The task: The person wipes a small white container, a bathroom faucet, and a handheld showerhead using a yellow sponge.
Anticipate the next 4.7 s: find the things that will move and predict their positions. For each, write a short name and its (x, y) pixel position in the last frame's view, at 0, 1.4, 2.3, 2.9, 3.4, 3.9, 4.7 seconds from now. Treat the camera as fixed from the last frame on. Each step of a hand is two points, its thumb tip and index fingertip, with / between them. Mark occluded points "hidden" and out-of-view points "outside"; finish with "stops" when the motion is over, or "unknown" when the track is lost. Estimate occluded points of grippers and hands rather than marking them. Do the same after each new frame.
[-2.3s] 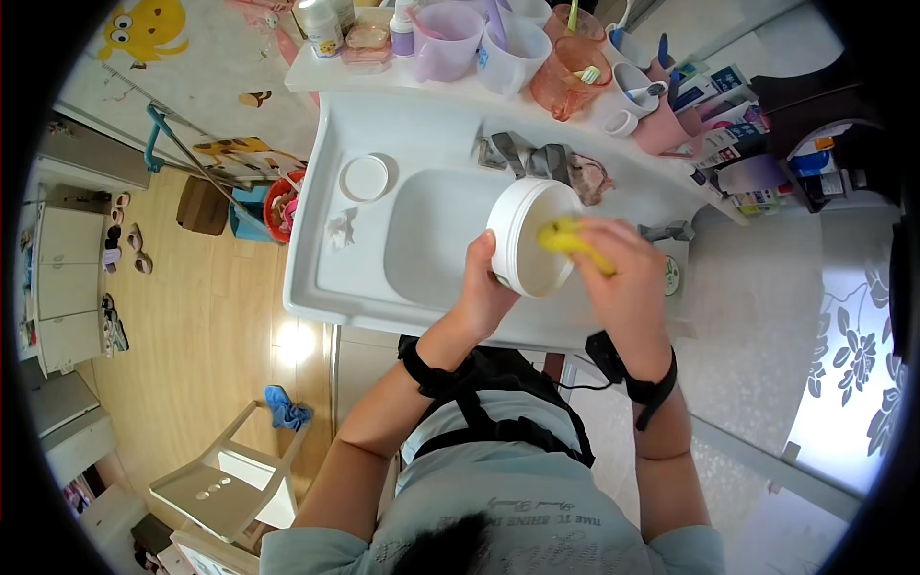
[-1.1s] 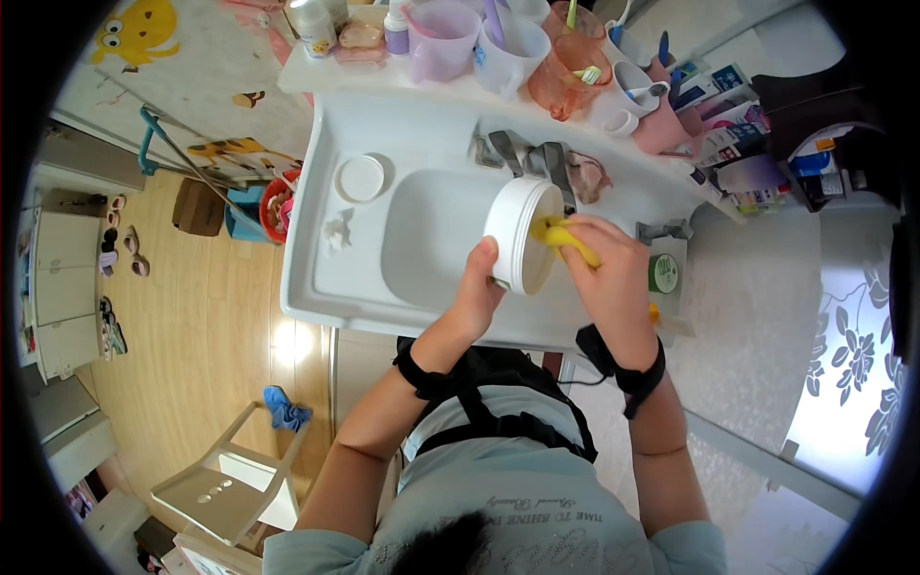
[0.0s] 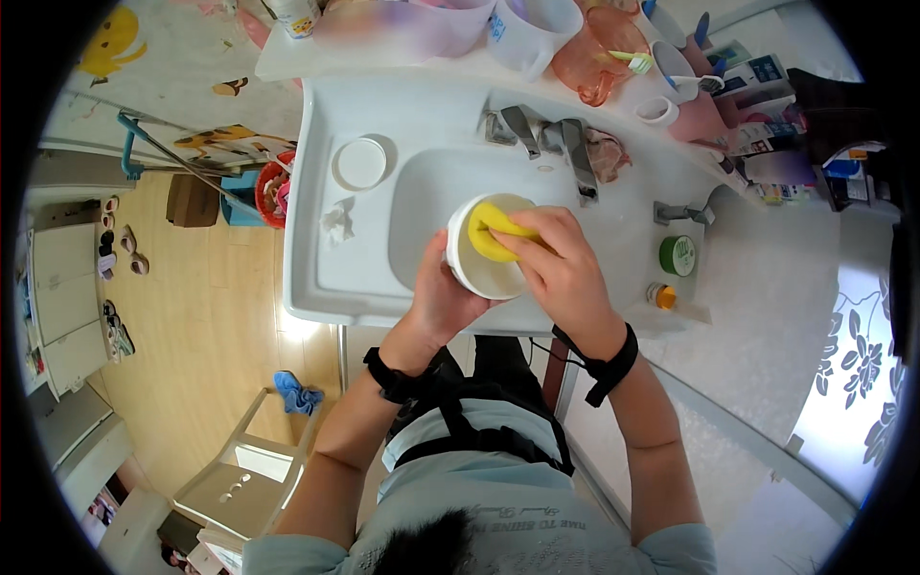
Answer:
small white round container: (489, 249) (461, 256) (443, 244) (357, 263) (347, 268) stops
yellow sponge: (493, 230) (468, 268) (439, 258) (557, 222) (543, 150) (494, 120) (509, 117)
left hand: (443, 225)/(497, 217) (403, 240)/(472, 219) (387, 232)/(450, 211) (324, 271)/(359, 253) (324, 287)/(357, 268) (375, 300)/(423, 292) (419, 311)/(450, 293)
right hand: (522, 257)/(502, 230) (486, 279)/(477, 265) (470, 270)/(458, 249) (569, 210)/(555, 199) (555, 159)/(549, 145) (506, 119)/(500, 117) (518, 120)/(520, 120)

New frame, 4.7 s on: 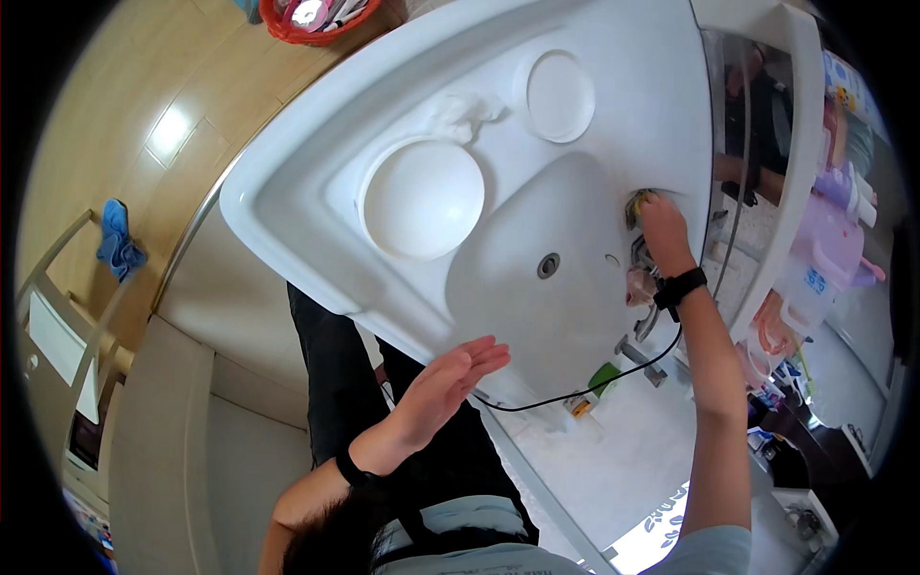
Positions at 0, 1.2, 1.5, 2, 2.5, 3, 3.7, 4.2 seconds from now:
left hand: (463, 353)/(496, 340) (501, 376)/(524, 343) (493, 374)/(515, 342) (480, 377)/(504, 348) (486, 379)/(510, 353) (483, 383)/(512, 354) (481, 387)/(509, 357) (498, 388)/(521, 361)
right hand: (648, 214)/(647, 213) (649, 209)/(646, 212) (646, 216)/(643, 214) (656, 207)/(654, 204) (645, 214)/(643, 215) (652, 218)/(650, 217) (653, 218)/(650, 219) (641, 243)/(638, 225)

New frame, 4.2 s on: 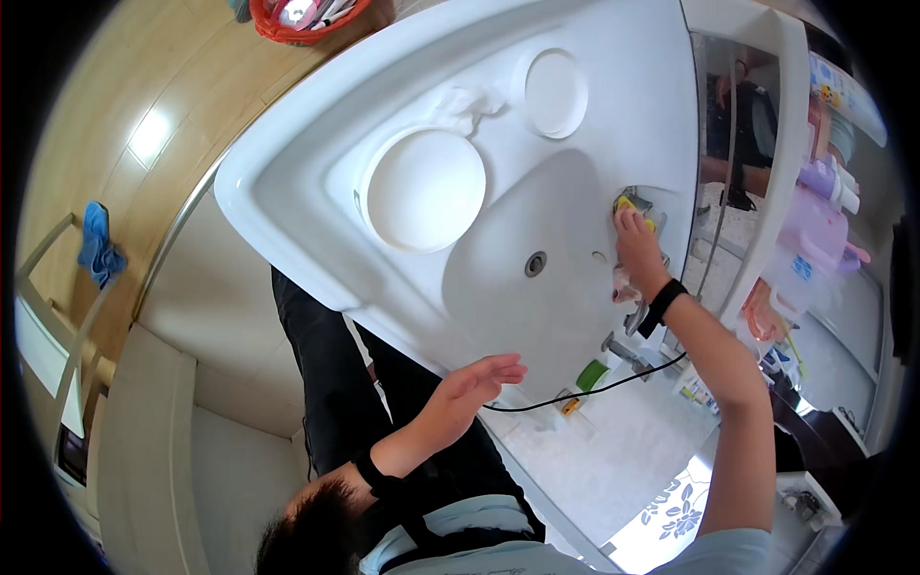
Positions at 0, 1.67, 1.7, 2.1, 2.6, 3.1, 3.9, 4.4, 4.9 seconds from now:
yellow sponge: (628, 208) (605, 208) (604, 206) (603, 191) (576, 240) (589, 292) (414, 170) (438, 179) (404, 182)
left hand: (497, 386)/(519, 358) (484, 376)/(490, 345) (484, 371)/(487, 339) (487, 369)/(478, 333) (463, 388)/(464, 355) (461, 392)/(463, 349) (413, 248)/(393, 155) (430, 243)/(386, 142) (417, 230)/(379, 142)
right hand: (628, 241)/(624, 222) (586, 213)/(616, 211) (585, 207)/(615, 207) (575, 208)/(608, 193) (565, 253)/(585, 229) (605, 306)/(592, 270) (428, 210)/(418, 181) (456, 206)/(454, 186) (418, 218)/(413, 206)

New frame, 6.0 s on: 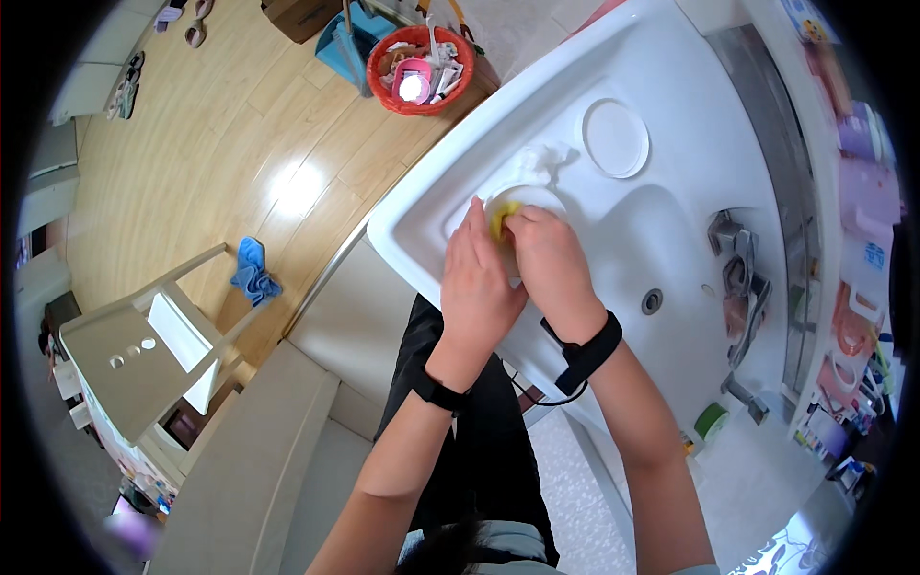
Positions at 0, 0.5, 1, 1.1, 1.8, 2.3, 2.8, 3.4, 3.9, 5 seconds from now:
yellow sponge: (503, 220) (508, 227) (523, 222) (509, 224) (691, 310) (701, 245) (697, 228) (704, 247) (712, 247) (702, 231)
left hand: (529, 271)/(474, 199) (526, 271)/(478, 202) (524, 270)/(480, 202) (526, 273)/(478, 201) (562, 344)/(594, 306) (541, 340)/(574, 315) (538, 338)/(570, 314) (532, 337)/(561, 312) (530, 335)/(559, 309) (537, 336)/(565, 314)
right hand: (515, 240)/(516, 237) (516, 245)/(516, 248) (532, 240)/(531, 235) (524, 238)/(521, 233) (706, 317)/(698, 296) (712, 246)/(710, 246) (711, 231)/(711, 231) (717, 251)/(715, 250) (730, 252)/(728, 250) (713, 234)/(712, 237)

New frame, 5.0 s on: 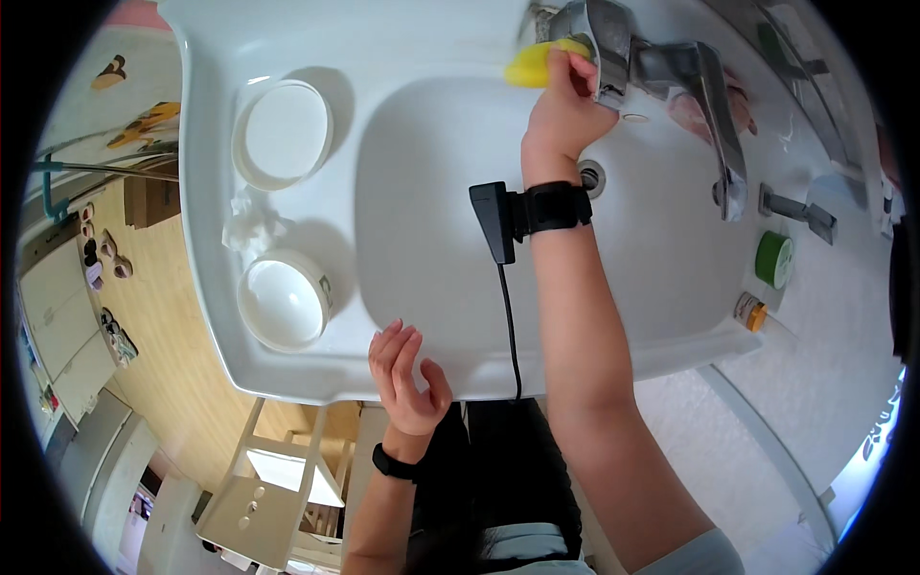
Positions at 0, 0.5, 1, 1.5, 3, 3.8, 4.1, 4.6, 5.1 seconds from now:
yellow sponge: (540, 62) (565, 77) (595, 73) (579, 58) (590, 43) (562, 53) (577, 50) (572, 63) (603, 49)
chrome faucet lever handle: (609, 43) (609, 43) (609, 43) (609, 43) (609, 43) (602, 22) (596, 24) (584, 18) (578, 18)
left hand: (418, 362)/(415, 332) (420, 360)/(417, 331) (417, 365)/(417, 335) (406, 357)/(398, 327) (399, 355)/(398, 333) (511, 44)/(514, 13) (507, 44)/(510, 20) (494, 41)/(500, 15) (493, 44)/(497, 16)
right hand: (560, 51)/(562, 55) (581, 70)/(589, 71) (624, 57)/(623, 48) (595, 40)/(595, 26) (575, 58)/(590, 36) (536, 64)/(571, 42) (555, 63)/(582, 40) (549, 88)/(581, 62) (590, 71)/(609, 46)

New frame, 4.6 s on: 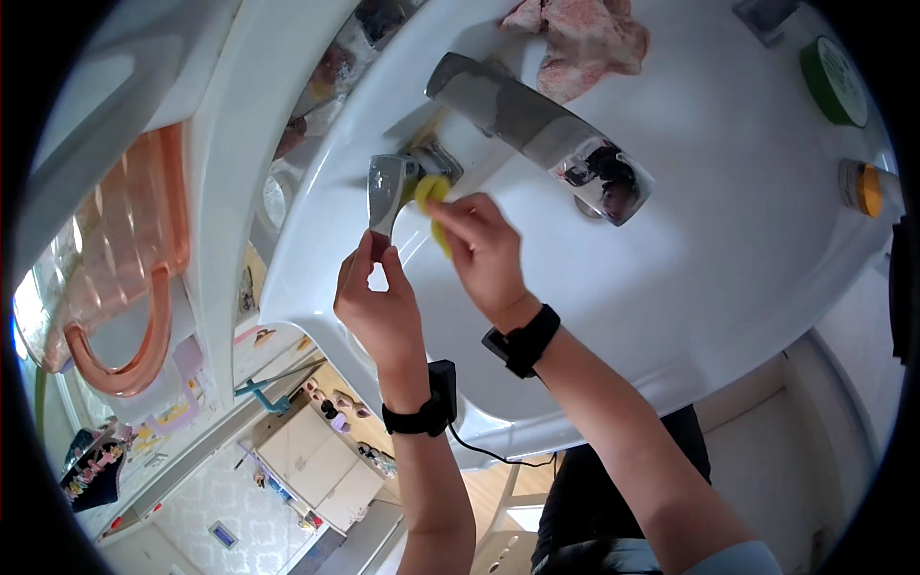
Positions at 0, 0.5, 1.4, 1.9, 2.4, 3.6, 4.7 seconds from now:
yellow sponge: (433, 200) (444, 149) (437, 163) (444, 167) (415, 156) (584, 125) (497, 112)
chrome faucet lever handle: (384, 196) (385, 196) (396, 193) (399, 191) (402, 194) (407, 184) (407, 184)
left hand: (385, 249)/(372, 231) (387, 250)/(372, 232) (426, 244)/(415, 240) (435, 238)/(428, 240) (437, 236)/(420, 231) (593, 239)/(516, 158) (588, 250)/(509, 168)
right hand: (445, 226)/(429, 202) (460, 169)/(440, 147) (451, 180)/(435, 166) (457, 183)/(440, 166) (445, 184)/(411, 168) (597, 117)/(576, 100) (521, 129)/(488, 115)

